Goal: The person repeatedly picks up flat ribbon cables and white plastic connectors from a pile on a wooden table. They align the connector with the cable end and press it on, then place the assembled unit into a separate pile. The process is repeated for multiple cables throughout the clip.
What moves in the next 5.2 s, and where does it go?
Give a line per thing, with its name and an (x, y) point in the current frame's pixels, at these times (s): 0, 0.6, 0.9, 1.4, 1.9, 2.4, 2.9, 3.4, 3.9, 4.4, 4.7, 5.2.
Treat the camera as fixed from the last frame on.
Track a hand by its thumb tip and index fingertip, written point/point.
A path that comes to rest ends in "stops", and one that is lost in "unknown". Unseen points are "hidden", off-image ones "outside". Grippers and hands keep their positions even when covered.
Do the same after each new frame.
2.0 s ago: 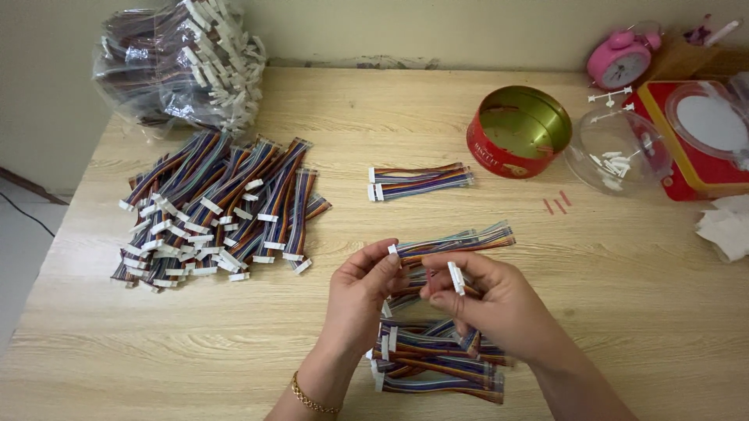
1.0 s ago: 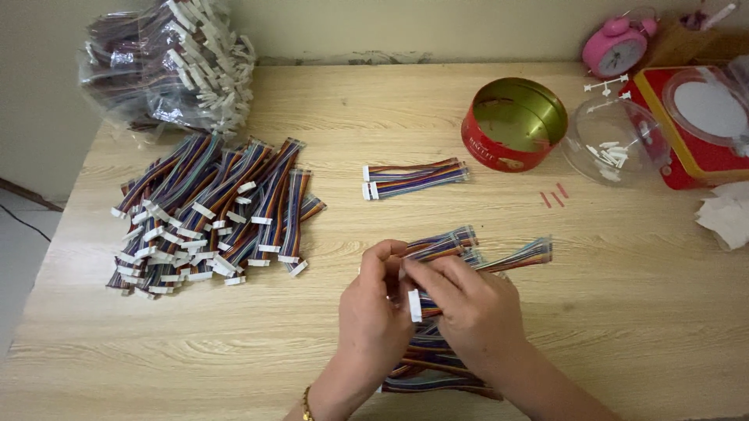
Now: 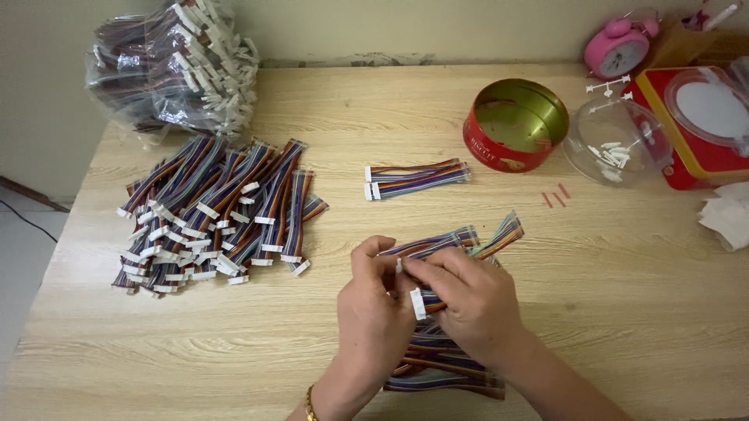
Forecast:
ribbon cable with wide white connector: (433, 302) (432, 293) (437, 289) (446, 286) (436, 299) (438, 307) (434, 298) (455, 275) (461, 242) (450, 247) (534, 245) (573, 201)
rainbow ribbon cable: (468, 254) (471, 257) (471, 256) (466, 253) (484, 254) (478, 261) (461, 259) (447, 265) (477, 263) (475, 268) (433, 233) (433, 233)
left hand: (404, 270)/(386, 243) (405, 271)/(394, 246) (410, 273)/(399, 243) (405, 276)/(408, 254) (407, 273)/(413, 253) (411, 284)/(405, 257) (404, 278)/(398, 256) (400, 269)/(391, 248) (405, 272)/(401, 252) (406, 280)/(405, 263) (367, 263)/(365, 249) (390, 196)/(376, 183)
right hand: (428, 287)/(410, 262) (420, 292)/(413, 262) (425, 293)/(415, 257) (441, 297)/(410, 257) (438, 296)/(420, 263) (435, 301)/(413, 275) (425, 295)/(407, 269) (424, 311)/(436, 240) (434, 280)/(450, 282) (427, 282)/(443, 288) (509, 259)/(514, 266) (546, 200)/(568, 197)

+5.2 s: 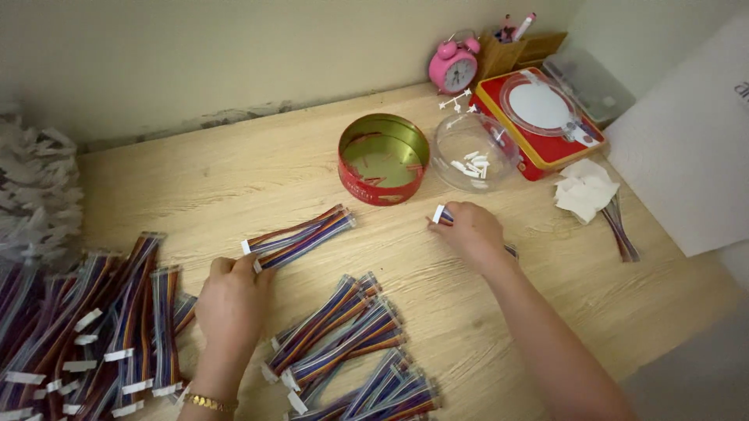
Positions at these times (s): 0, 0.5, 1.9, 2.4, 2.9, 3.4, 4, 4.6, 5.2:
ribbon cable with wide white connector: (451, 219) (444, 213) (333, 398) (339, 410) (348, 390) (344, 392) (347, 395) (340, 412) (341, 395)
rainbow ribbon cable: (305, 242) (306, 247) (374, 326) (363, 329) (367, 320) (371, 323) (377, 322) (368, 325) (367, 323)
left hand: (272, 271)/(253, 260) (262, 270)/(252, 269) (304, 378)/(297, 355) (307, 375)/(286, 364) (307, 373)/(270, 341) (311, 375)/(280, 346) (305, 376)/(277, 344) (312, 375)/(284, 365) (307, 371)/(279, 357)
right hand: (428, 225)/(446, 215) (434, 218)/(445, 214) (332, 406)/(302, 365) (332, 389)/(294, 375) (348, 386)/(296, 363) (345, 389)/(302, 362) (348, 396)/(306, 367) (339, 391)/(306, 378) (339, 392)/(300, 367)

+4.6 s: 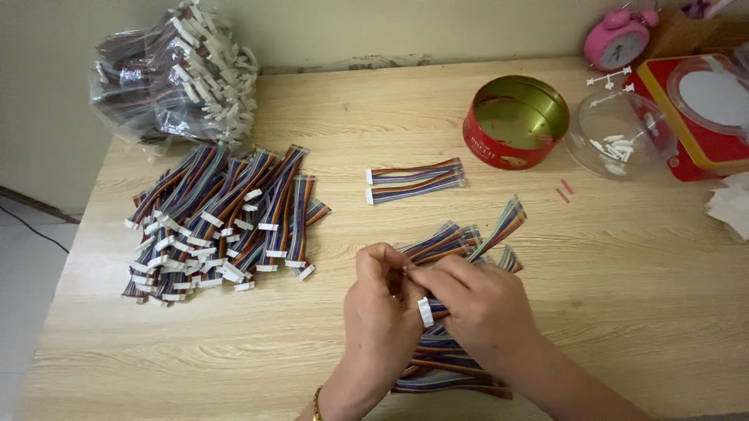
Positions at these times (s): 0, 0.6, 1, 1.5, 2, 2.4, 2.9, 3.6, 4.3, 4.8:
ribbon cable with wide white connector: (439, 309) (440, 299) (449, 286) (439, 297) (456, 263) (451, 253) (439, 260) (584, 194) (566, 191) (519, 276)
rainbow ribbon cable: (474, 254) (471, 253) (470, 251) (478, 257) (451, 252) (477, 267) (474, 272) (419, 245) (419, 245) hidden
rainbow ribbon cable: (417, 188) (417, 188) (417, 188) (417, 188) (417, 188) (417, 188) (417, 188) (410, 191) (415, 210) (429, 239)
left hand: (416, 278)/(397, 260) (411, 274)/(393, 254) (413, 277)/(408, 250) (418, 272)/(420, 255) (396, 264)/(403, 251) (405, 282)/(411, 263) (409, 282)/(416, 262) (373, 203)/(354, 194) (373, 226)/(369, 217) (386, 252)/(389, 237)
right hand: (439, 295)/(417, 271) (436, 299)/(412, 263) (448, 298)/(419, 259) (447, 294)/(421, 256) (440, 281)/(457, 279) (425, 282)/(446, 287) (425, 279)/(442, 283) (563, 194)/(579, 199) (547, 196)/(554, 206) (488, 261)/(472, 246)

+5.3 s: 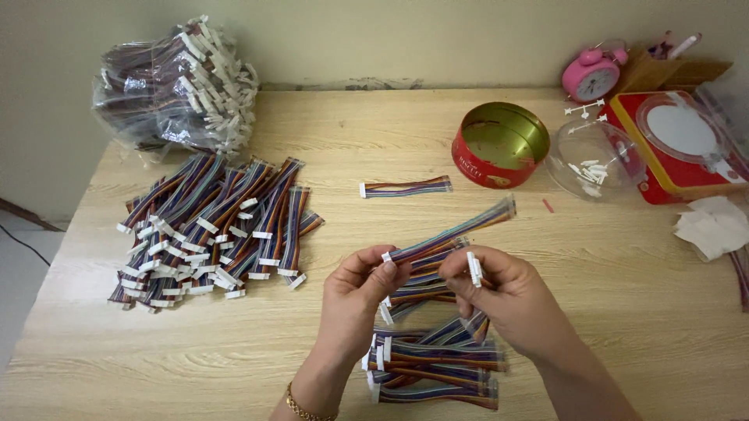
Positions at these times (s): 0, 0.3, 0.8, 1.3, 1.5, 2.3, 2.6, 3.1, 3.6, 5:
ribbon cable with wide white connector: (481, 298) (468, 287) (448, 287) (435, 301) (433, 314) (439, 305) (437, 304) (434, 314) (433, 307) (445, 258)
rainbow ribbon cable: (451, 235) (454, 243) (456, 251) (483, 263) (483, 273) (472, 269) (474, 269) (486, 274) (473, 267) (466, 273)
left hand: (390, 264)/(393, 252) (390, 264)/(394, 250) (395, 267)/(392, 248) (406, 282)/(409, 262) (410, 284)/(402, 256) (410, 281)/(393, 255) (410, 276)/(396, 257) (415, 283)/(417, 272) (409, 274)/(390, 248) (403, 281)/(408, 266)
right hand: (453, 283)/(448, 278) (437, 293)/(429, 269) (425, 298)/(421, 253) (429, 304)/(417, 265) (442, 304)/(415, 272) (432, 305)/(413, 261) (426, 301)/(418, 264) (439, 305)/(422, 273) (433, 297)/(415, 266) (423, 283)/(442, 286)

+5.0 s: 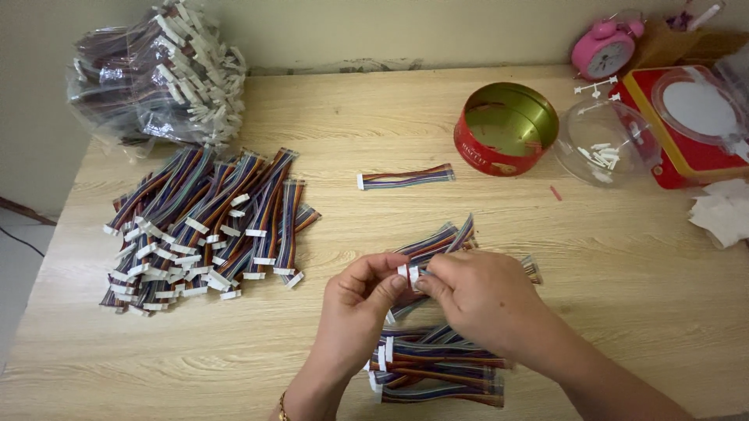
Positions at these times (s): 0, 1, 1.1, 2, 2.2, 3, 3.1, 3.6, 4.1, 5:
ribbon cable with wide white connector: (445, 255) (574, 194) (570, 193) (533, 241) (508, 266) (432, 288) (430, 287) (446, 282) (443, 293) (429, 302)
rainbow ribbon cable: (468, 270) (437, 251) (437, 251) (437, 251) (437, 251) hidden hidden hidden hidden hidden
rainbow ribbon cable: (405, 178) (405, 178) (405, 178) (426, 183) (426, 219) (470, 243) (468, 244) (475, 244) (501, 254) (484, 260)
left hand: (401, 279)/(405, 263) (354, 221)/(343, 208) (361, 194)/(350, 182) (373, 197)/(375, 194) (386, 218)/(383, 206) (408, 264)/(407, 241) (406, 260)/(405, 241) (407, 265)/(405, 248) (413, 274)/(418, 253) (406, 268)/(388, 238)
right hand: (422, 282)/(442, 285) (554, 199)/(573, 198) (549, 197)/(568, 200) (507, 219)/(500, 206) (482, 237)/(470, 236) (445, 277)/(416, 243) (443, 282)/(417, 247) (423, 297)/(411, 252) (435, 310)/(424, 260) (424, 298)/(404, 257)

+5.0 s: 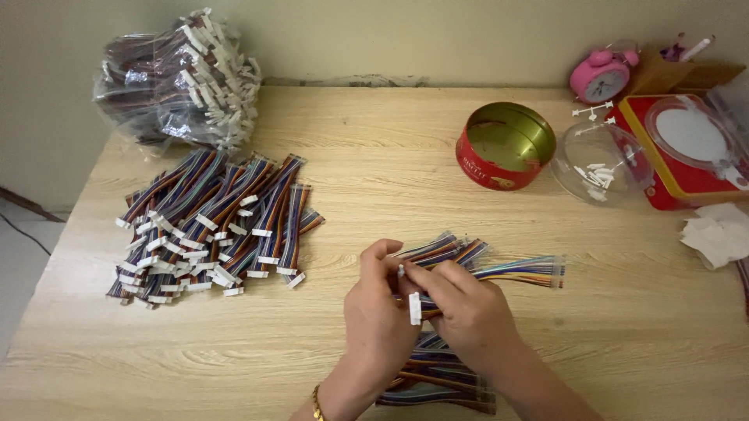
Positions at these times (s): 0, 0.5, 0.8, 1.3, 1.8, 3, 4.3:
ribbon cable with wide white connector: (431, 308) (440, 298) (454, 295) (450, 305) (443, 307) (446, 290) (469, 277)
left hand: (409, 274)/(394, 245) (412, 273)/(392, 246) (411, 275)/(396, 245) (416, 281)/(402, 246) (414, 282)/(400, 253) (415, 268)/(400, 243) (406, 274)/(406, 254)
right hand: (426, 304)/(408, 263) (421, 303)/(420, 259) (438, 312)/(422, 265) (435, 316)/(425, 270) (436, 309)/(419, 269) (446, 306)/(421, 257) (448, 292)/(439, 259)

